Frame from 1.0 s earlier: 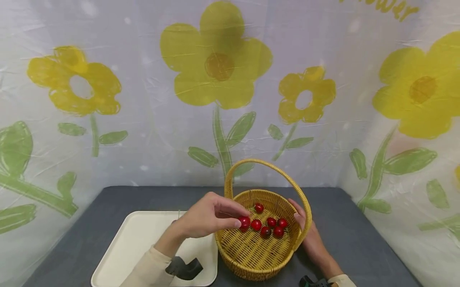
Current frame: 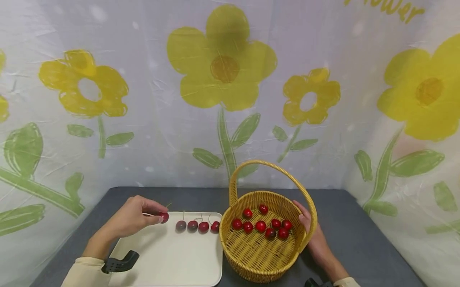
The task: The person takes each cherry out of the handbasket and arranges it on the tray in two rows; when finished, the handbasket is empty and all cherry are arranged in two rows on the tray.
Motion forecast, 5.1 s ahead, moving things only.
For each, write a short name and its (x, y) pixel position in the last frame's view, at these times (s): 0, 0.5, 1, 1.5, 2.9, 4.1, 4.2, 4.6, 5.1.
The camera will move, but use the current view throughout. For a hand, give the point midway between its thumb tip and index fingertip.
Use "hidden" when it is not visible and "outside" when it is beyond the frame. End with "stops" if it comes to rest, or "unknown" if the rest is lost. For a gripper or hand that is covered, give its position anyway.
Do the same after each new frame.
red cherry: (164, 217) (170, 226) stops
dark red cherry: (270, 234) (270, 234) (270, 234) (270, 234) (274, 233) (279, 251) (280, 251) (289, 247) (264, 246)
left hand: (162, 215) (169, 225) (170, 221) (183, 210) (266, 236) (282, 256) (283, 255) (287, 247) (259, 243)

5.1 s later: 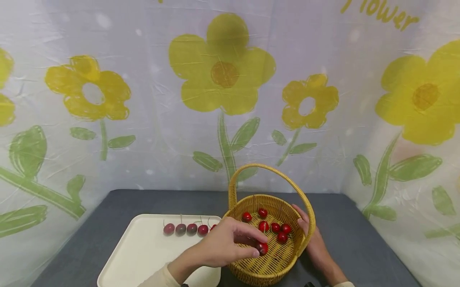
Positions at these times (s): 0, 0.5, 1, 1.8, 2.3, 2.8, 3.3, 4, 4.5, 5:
dark red cherry: (262, 248) (184, 231) (146, 227) (157, 228) stops
red cherry: (282, 238) (282, 238) (282, 238) (282, 238) (282, 238) (282, 238) (282, 238) (282, 238) (285, 238) (286, 248)
left hand: (257, 246) (182, 228) (146, 226) (156, 227) (157, 227) (170, 214) (231, 221) (279, 230) (277, 242) (284, 253)

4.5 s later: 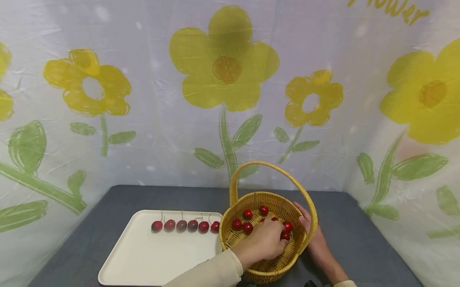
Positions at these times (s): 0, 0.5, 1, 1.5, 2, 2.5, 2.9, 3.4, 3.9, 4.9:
red cherry: (285, 236) (287, 246) (290, 244) (295, 243) (295, 236) (276, 243) (225, 236) (153, 231) (144, 222) (147, 226)
left hand: (278, 240) (285, 251) (289, 245) (293, 240) (293, 233) (275, 241) (224, 234) (154, 229) (144, 222) (148, 225)

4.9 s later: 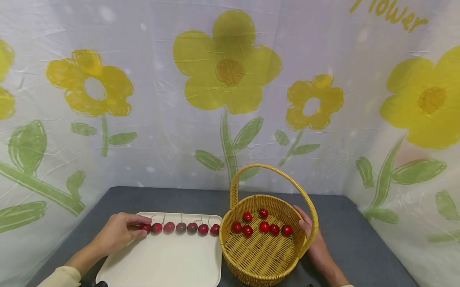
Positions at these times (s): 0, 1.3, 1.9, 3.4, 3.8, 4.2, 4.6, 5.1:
red cherry: (247, 231) (247, 231) (250, 232) (261, 241) (260, 240) (260, 243) (262, 244) (266, 240)
left hand: (147, 227) (230, 228) (253, 232) (266, 246) (259, 243) (258, 246) (259, 247) (266, 239)

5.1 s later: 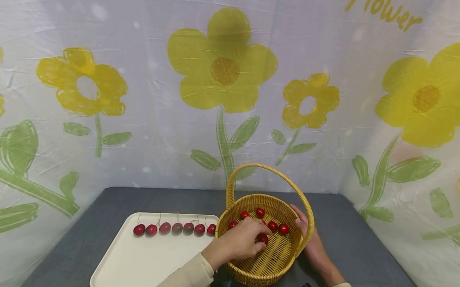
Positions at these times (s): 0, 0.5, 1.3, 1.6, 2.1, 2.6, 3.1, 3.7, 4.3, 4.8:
red cherry: (263, 240) (267, 236) (179, 260) (181, 268) (203, 272) (210, 276) stops
left hand: (263, 239) (265, 234) (180, 259) (180, 266) (200, 270) (208, 275) (207, 272) (211, 258) (252, 236) (265, 218)

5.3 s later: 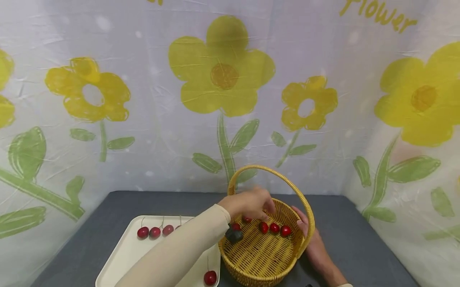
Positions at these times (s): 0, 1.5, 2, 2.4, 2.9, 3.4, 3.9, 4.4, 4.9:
bright red cherry: (264, 228) (268, 243) (236, 263) (193, 266) (177, 274) (191, 276) (198, 278) stops
left hand: (266, 215) (266, 243) (234, 256) (193, 261) (178, 274) (191, 278) (199, 279) (195, 264) (221, 237)

